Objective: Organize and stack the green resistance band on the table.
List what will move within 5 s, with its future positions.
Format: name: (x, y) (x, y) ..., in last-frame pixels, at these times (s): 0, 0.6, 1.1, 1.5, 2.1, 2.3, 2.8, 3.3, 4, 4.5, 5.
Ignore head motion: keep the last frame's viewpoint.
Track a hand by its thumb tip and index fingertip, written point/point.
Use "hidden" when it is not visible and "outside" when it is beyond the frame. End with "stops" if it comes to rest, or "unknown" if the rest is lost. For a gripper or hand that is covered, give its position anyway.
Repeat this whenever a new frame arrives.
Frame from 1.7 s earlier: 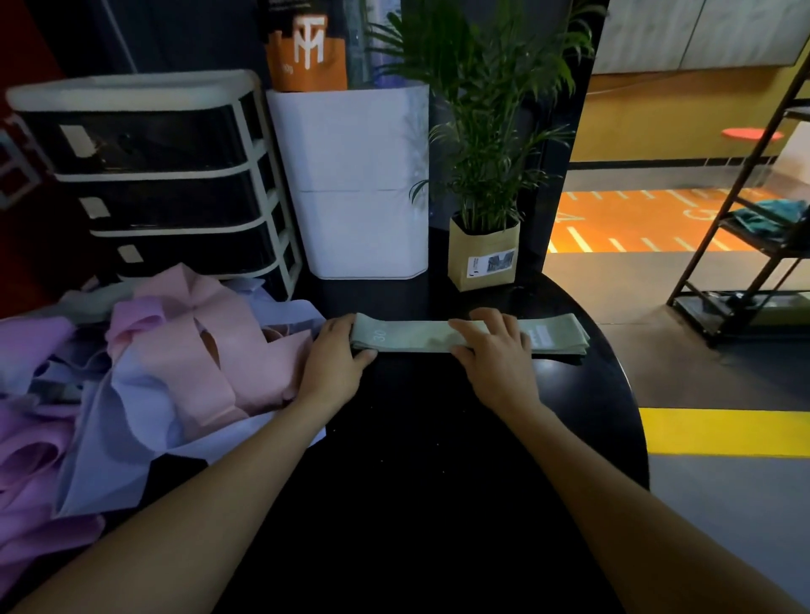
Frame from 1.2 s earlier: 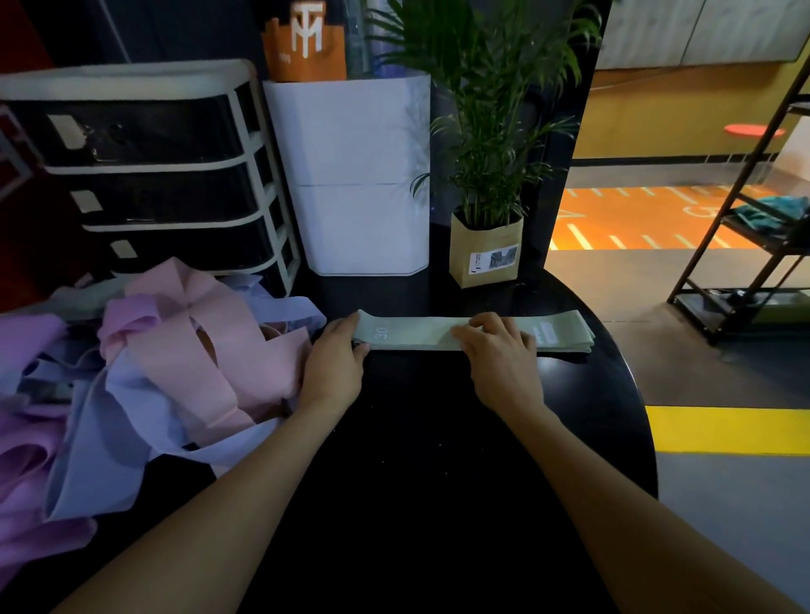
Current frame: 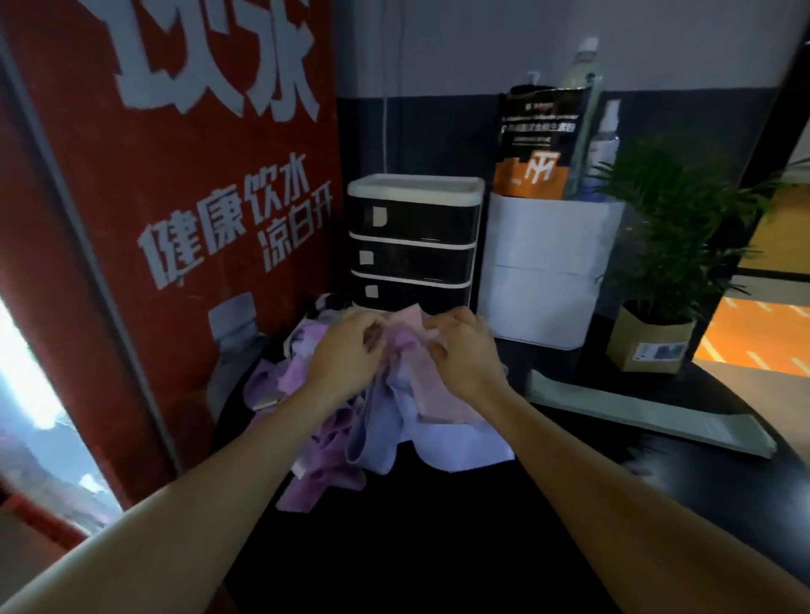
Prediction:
green resistance band: (362, 321) (371, 322) (393, 277) (432, 226) (504, 264) (520, 258) (568, 319) (556, 345) (595, 410) (596, 411) (588, 410)
left hand: (377, 340)/(386, 326) (362, 326)/(364, 302) (367, 268)/(369, 259) (426, 221)/(423, 207) (515, 184)/(515, 167) (519, 179)/(529, 169) (587, 219)/(592, 208) (521, 288)/(512, 281) (528, 376)/(529, 373) (543, 392)/(525, 359) (539, 395)/(531, 371)
right hand: (432, 340)/(427, 320) (396, 329)/(397, 331) (415, 326)/(415, 322) (463, 233)/(464, 224) (577, 139)/(524, 164) (563, 160)/(546, 173) (600, 248)/(605, 262) (676, 407)/(671, 410) (746, 420)/(729, 403) (651, 409)/(652, 385) (637, 415)/(626, 399)

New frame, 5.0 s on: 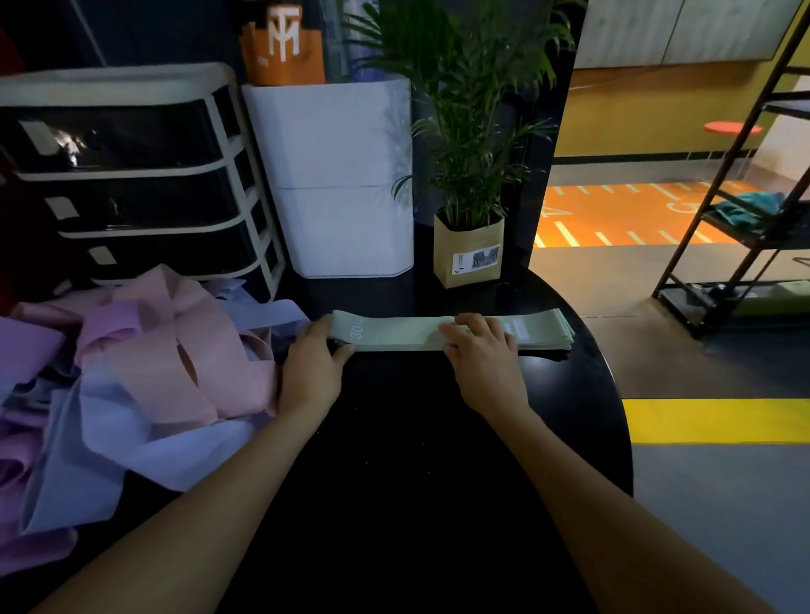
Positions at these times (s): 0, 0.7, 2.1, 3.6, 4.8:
green resistance band: (437, 332) (438, 332) (483, 325) stops
bunch of purple, blue and pink bands: (108, 399) (108, 399) (108, 399) (113, 433) (134, 408)
left hand: (349, 341)/(339, 315) (347, 344)/(338, 311) (330, 325)/(332, 294) outside outside
right hand: (449, 340)/(442, 322) (451, 345)/(443, 317) (383, 326)/(383, 292) (36, 337)/(17, 324) (166, 276)/(158, 273)

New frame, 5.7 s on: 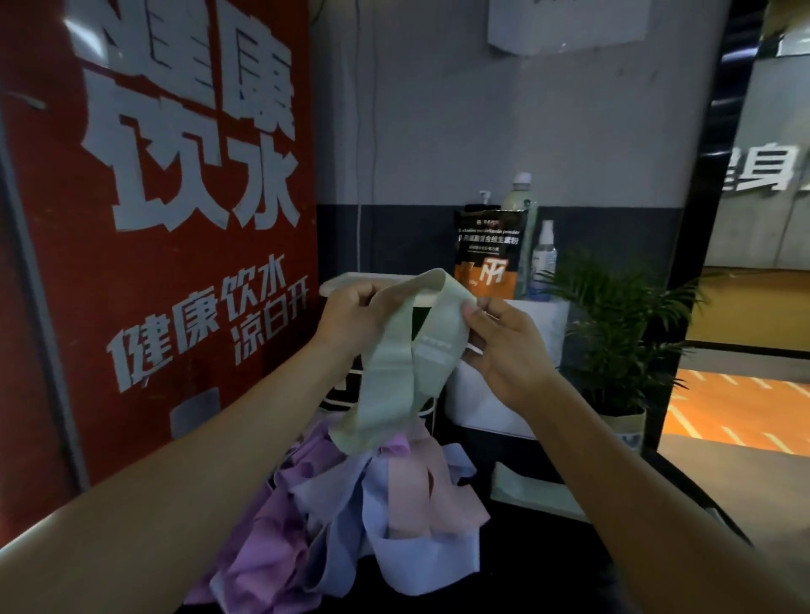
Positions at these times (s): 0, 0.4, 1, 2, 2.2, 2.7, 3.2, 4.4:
green resistance band: (402, 354) (504, 408) (494, 458) (488, 459) (492, 457) (584, 463) (590, 498) (581, 507)
left hand: (409, 287)/(405, 301) (455, 356)/(459, 357) (479, 392)/(474, 402) (520, 372)/(529, 391) (547, 375)/(548, 393) (552, 489)/(539, 482) (516, 460)/(508, 457) (509, 491)/(502, 462)
right hand: (464, 304)/(455, 311) (496, 316)/(485, 326) (507, 359)/(510, 388) (550, 373)/(535, 358) (568, 372)/(568, 395) (708, 441)/(710, 447) (725, 497)/(721, 500) (608, 517)/(598, 500)

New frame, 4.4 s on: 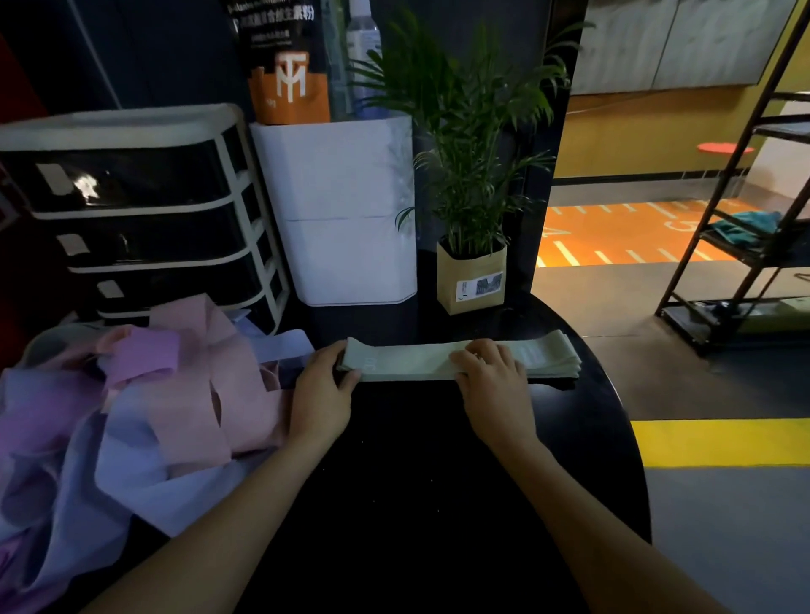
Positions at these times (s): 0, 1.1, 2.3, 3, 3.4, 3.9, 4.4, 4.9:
green resistance band: (445, 360) (487, 353) stops
green resistance band: (57, 342) (57, 342) (98, 335) (95, 309) (148, 321) (281, 260) (275, 300) (342, 314)
bunch of purple, blue and pink bands: (120, 437) (120, 437) (103, 466) (120, 447) stops
left hand: (355, 368)/(348, 338) (162, 342)/(175, 314) (35, 363)/(35, 384) outside (61, 245)/(67, 238) (216, 264)/(233, 255) (244, 254)/(247, 244) (251, 264)/(246, 236)
right hand: (459, 368)/(452, 353) (218, 364)/(216, 333) (99, 360)/(97, 339) (47, 234)/(73, 257) (103, 264)/(104, 290) (254, 175)/(255, 195) (342, 222)/(337, 261) (321, 302)/(347, 318)

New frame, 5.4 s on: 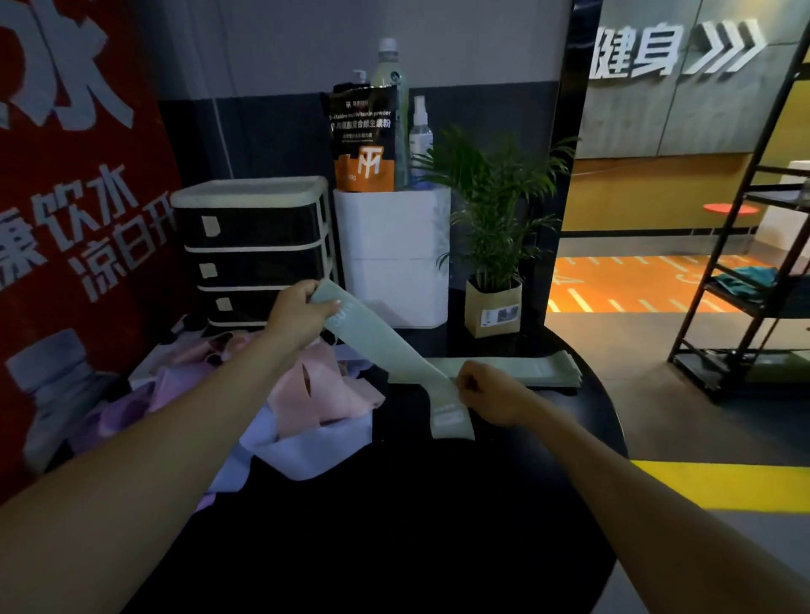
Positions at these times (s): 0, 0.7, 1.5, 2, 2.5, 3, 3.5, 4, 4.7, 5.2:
green resistance band: (395, 354) (452, 346) (480, 363) (473, 362) (472, 364) (475, 364) (458, 365) stops
bunch of purple, blue and pink bands: (247, 424) (247, 424) (247, 424) (247, 424) (247, 424) (247, 424) (247, 424) (247, 424) (203, 430) (190, 389)
left hand: (338, 302)/(340, 296) (373, 315)/(374, 314) (404, 349)/(394, 355) (385, 351)/(393, 354) (403, 367)/(395, 346) (401, 373)/(398, 352) (402, 346)/(400, 337) (232, 348)/(239, 337) (200, 399)/(184, 407) (160, 324)/(151, 311)
right hand: (460, 389)/(460, 388) (537, 369)/(530, 369) (569, 359)/(566, 350) (475, 375)/(472, 364) (477, 376)/(471, 360) (478, 381)/(473, 363) (473, 376)/(466, 356) (319, 360)/(314, 338) (234, 381)/(255, 361) (246, 369)/(245, 353)

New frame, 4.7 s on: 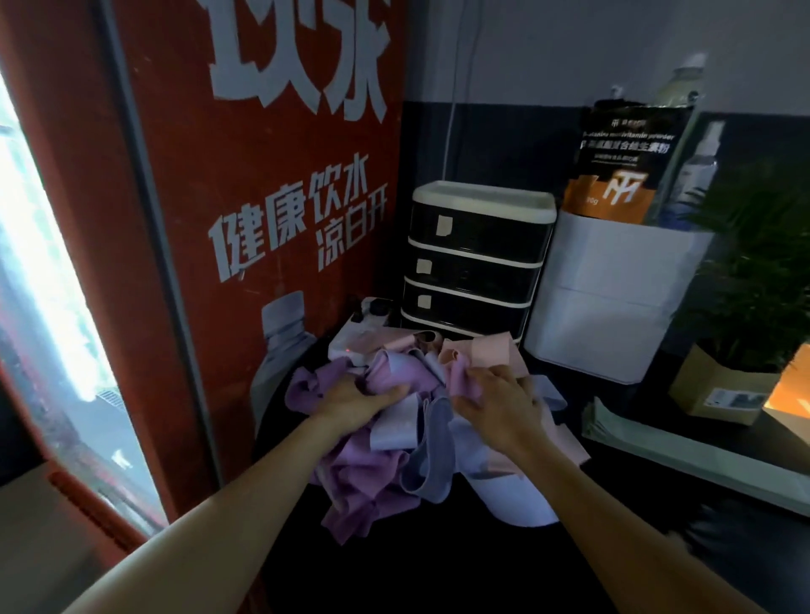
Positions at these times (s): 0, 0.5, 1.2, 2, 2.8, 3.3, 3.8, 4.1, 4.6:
green resistance band: hidden hidden (373, 386) (367, 381) (441, 320) (556, 330) (671, 322) (710, 365) (680, 423)
bunch of purple, blue and pink bands: (405, 424) (413, 384) (441, 426) (436, 437) (442, 438) (478, 468) stops
left hand: (406, 392)/(382, 393) (395, 312)/(387, 297) (498, 453)/(490, 415) (368, 374)/(359, 389) (452, 290)/(454, 279) (556, 282)/(553, 268) (687, 267)/(676, 239) (658, 231)/(678, 243) (627, 279)/(645, 286)
right hand: (448, 388)/(461, 370) (463, 379)/(459, 361) (509, 381)/(494, 376) (473, 396)/(469, 388) (491, 389)/(478, 370) (553, 361)/(561, 323) (655, 277)/(631, 280) (724, 266)/(718, 273) (711, 306)/(690, 303)

